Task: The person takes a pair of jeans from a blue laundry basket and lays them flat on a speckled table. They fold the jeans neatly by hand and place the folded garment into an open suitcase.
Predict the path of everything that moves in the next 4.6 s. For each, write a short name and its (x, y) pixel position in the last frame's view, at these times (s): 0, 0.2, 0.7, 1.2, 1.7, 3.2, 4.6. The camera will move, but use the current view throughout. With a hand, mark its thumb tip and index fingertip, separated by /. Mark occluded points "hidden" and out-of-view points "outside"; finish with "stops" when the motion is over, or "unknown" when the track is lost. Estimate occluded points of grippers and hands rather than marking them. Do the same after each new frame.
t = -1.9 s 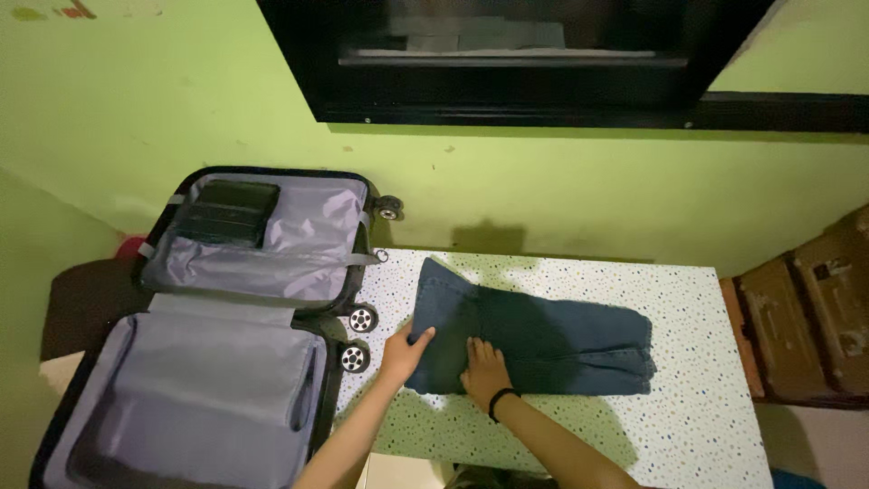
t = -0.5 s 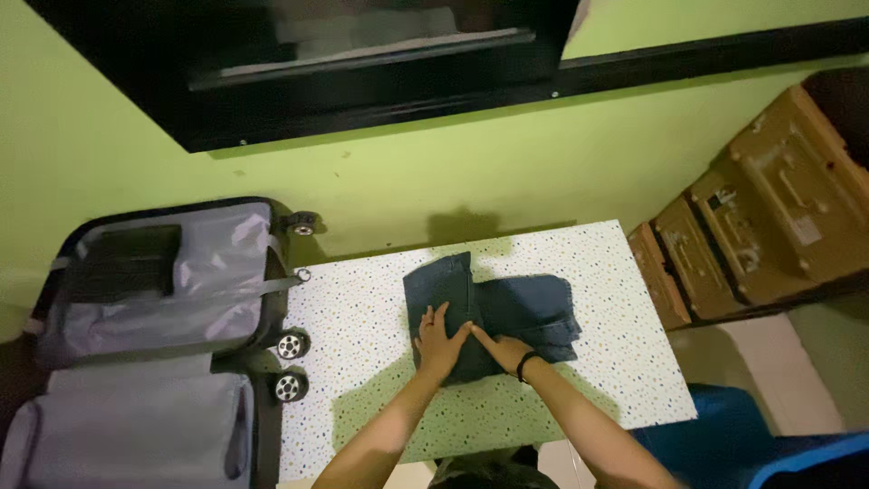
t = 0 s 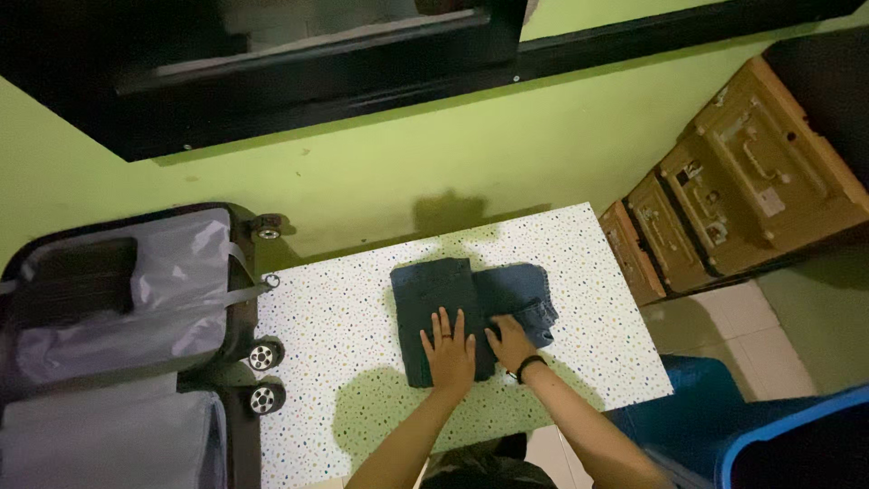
left hand: (471, 336)/(458, 311) (465, 337)/(453, 312) (437, 354)/(435, 329) (440, 318)/(425, 293) (429, 287)/(417, 268) (418, 315)/(407, 318) (428, 340)/(417, 336)
right hand: (488, 329)/(492, 318) (481, 324)/(481, 305) (444, 326)/(450, 304) (445, 333)/(451, 301) (444, 334)/(450, 299) (451, 332)/(453, 302) (453, 333)/(454, 305)

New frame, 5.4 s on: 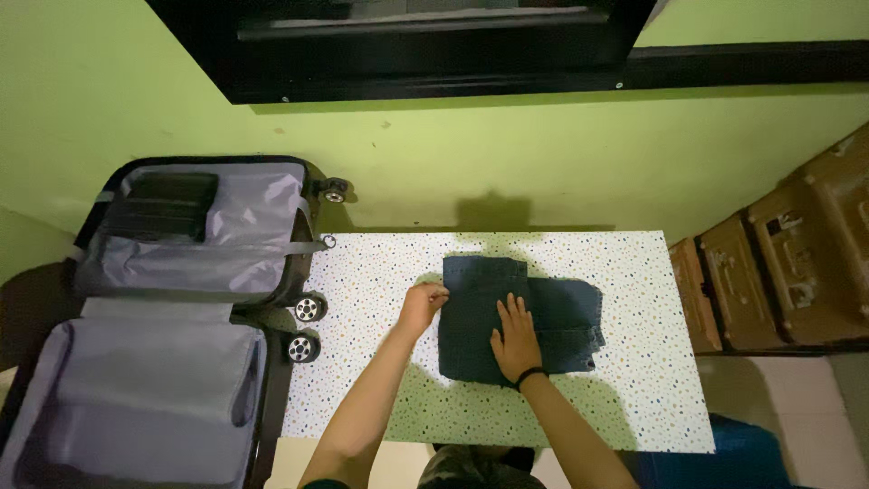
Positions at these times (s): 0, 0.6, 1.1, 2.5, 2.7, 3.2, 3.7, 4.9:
dark blue jeans: (508, 321) (505, 320) (499, 327) (499, 331) (504, 327) (526, 309) (558, 306) (584, 309)
left hand: (445, 298)/(446, 292) (445, 290)/(443, 293) (437, 325)/(432, 321) (470, 344)/(450, 325) (473, 337)/(458, 323) (491, 328)/(494, 307) (566, 369)/(562, 320) (574, 332)/(553, 300)
right hand: (495, 330)/(501, 302) (494, 331)/(498, 302) (493, 339)/(489, 312) (503, 336)/(504, 310) (513, 330)/(510, 308) (539, 320)/(540, 311) (594, 295)/(578, 298) (609, 312)/(626, 307)

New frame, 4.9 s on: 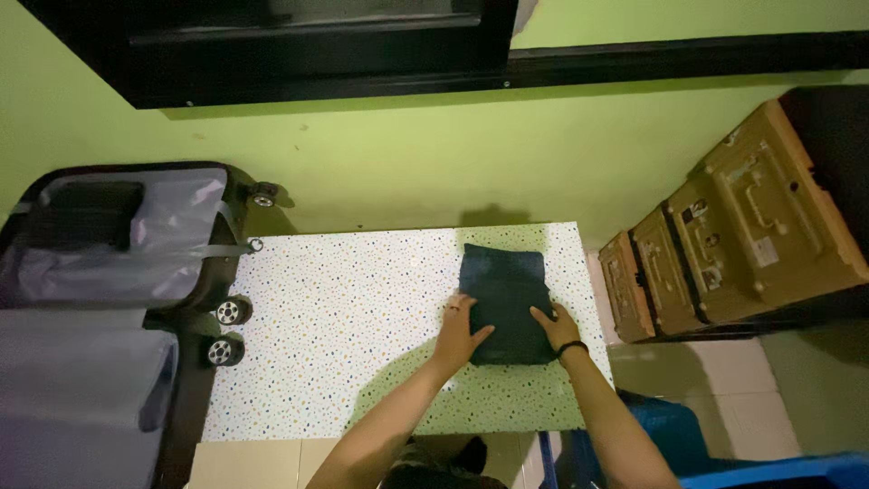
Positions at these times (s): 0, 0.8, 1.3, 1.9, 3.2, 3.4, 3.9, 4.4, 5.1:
dark blue jeans: (506, 306) (504, 298) (497, 309) (504, 310) (433, 362) (407, 366) (323, 372) (246, 385) (205, 391)
left hand: (492, 328)/(473, 298) (506, 306)/(497, 280) (490, 313)/(489, 290) (494, 315)/(457, 296) (411, 373)/(405, 362) (381, 381)/(379, 365) (280, 392)/(296, 375) (202, 414)/(237, 400) (150, 438)/(197, 418)
right hand: (531, 309)/(551, 304) (502, 308)/(509, 280) (504, 326)/(505, 295) (518, 325)/(553, 326) (459, 367)/(479, 357) (432, 370)/(454, 356) (351, 370)/(368, 356) (269, 374)/(290, 356) (256, 359)/(272, 340)

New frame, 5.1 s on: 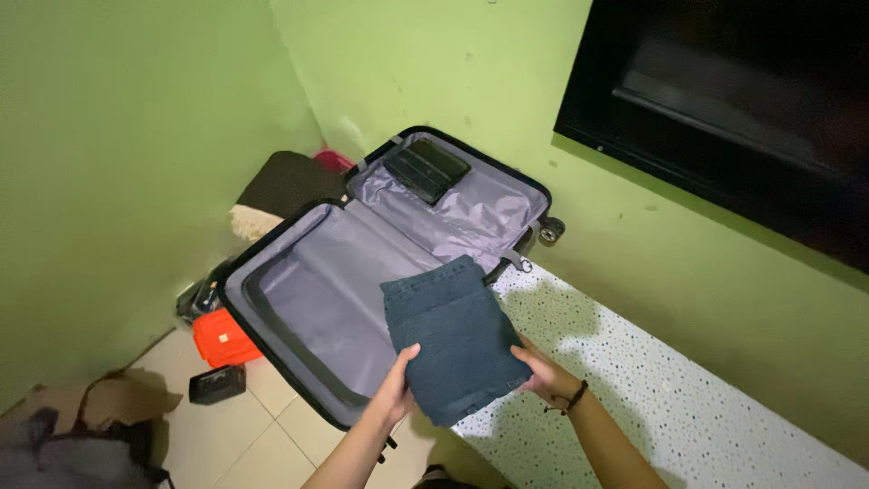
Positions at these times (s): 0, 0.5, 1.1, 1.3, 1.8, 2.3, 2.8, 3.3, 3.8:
dark blue jeans: (454, 338) (447, 333) (431, 247) (423, 221) (409, 192) (408, 194) (408, 200) (406, 204) (396, 202)
left hand: (414, 347)/(425, 350) (407, 344)/(411, 348) (394, 259)/(410, 262) (392, 230)/(404, 236) (381, 193)/(393, 200) (384, 185)/(368, 194) (382, 187)/(357, 161) (398, 192)/(385, 174) (430, 210)/(428, 182)
right hand: (514, 346)/(513, 334) (498, 348)/(501, 319) (485, 261)/(495, 250) (471, 233)/(476, 232) (441, 201)/(456, 194) (438, 205)/(454, 204) (439, 213)/(450, 220) stops

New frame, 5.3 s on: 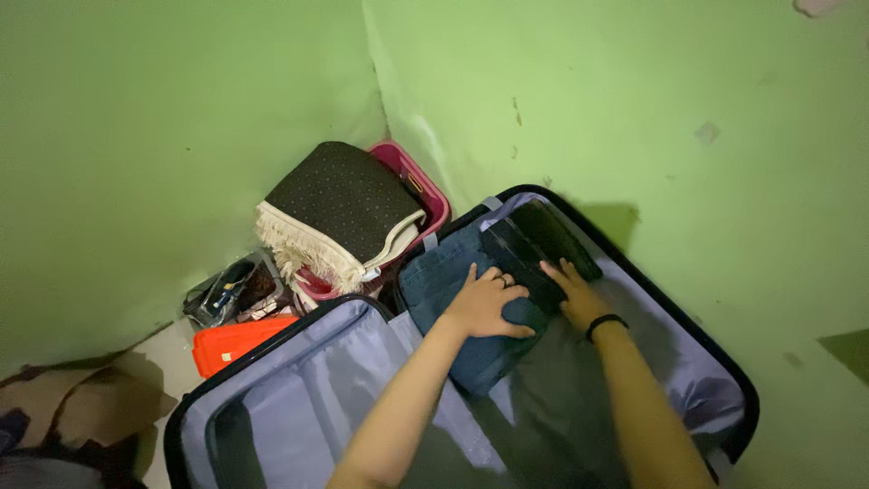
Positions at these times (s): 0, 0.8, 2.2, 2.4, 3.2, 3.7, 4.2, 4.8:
left hand: (527, 338)/(525, 294) (492, 285)/(485, 257) (424, 255)/(412, 238) (423, 256)/(415, 248) (471, 287)/(469, 253) (466, 277)/(459, 247) (448, 312)/(431, 285) (473, 431)/(460, 382)
right hand: (567, 304)/(542, 262) (505, 294)/(510, 270) (472, 380)/(486, 315) (464, 374)/(479, 309) (460, 306)/(477, 272) (461, 306)/(481, 271) (490, 325)/(512, 292) (529, 398)/(550, 355)

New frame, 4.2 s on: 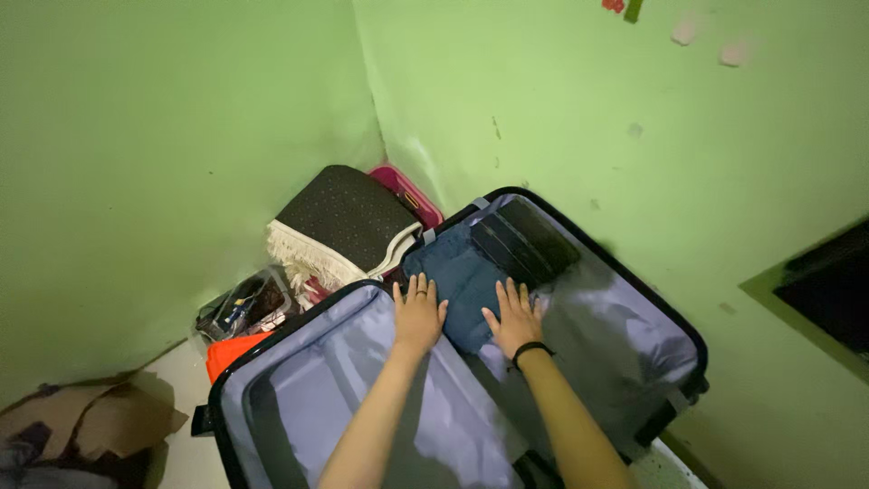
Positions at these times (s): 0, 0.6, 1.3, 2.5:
left hand: (446, 301)/(430, 278) (472, 395)/(459, 351) outside/(531, 473) outside
right hand: (483, 311)/(501, 281) (520, 367)/(536, 329) outside/(584, 481) outside

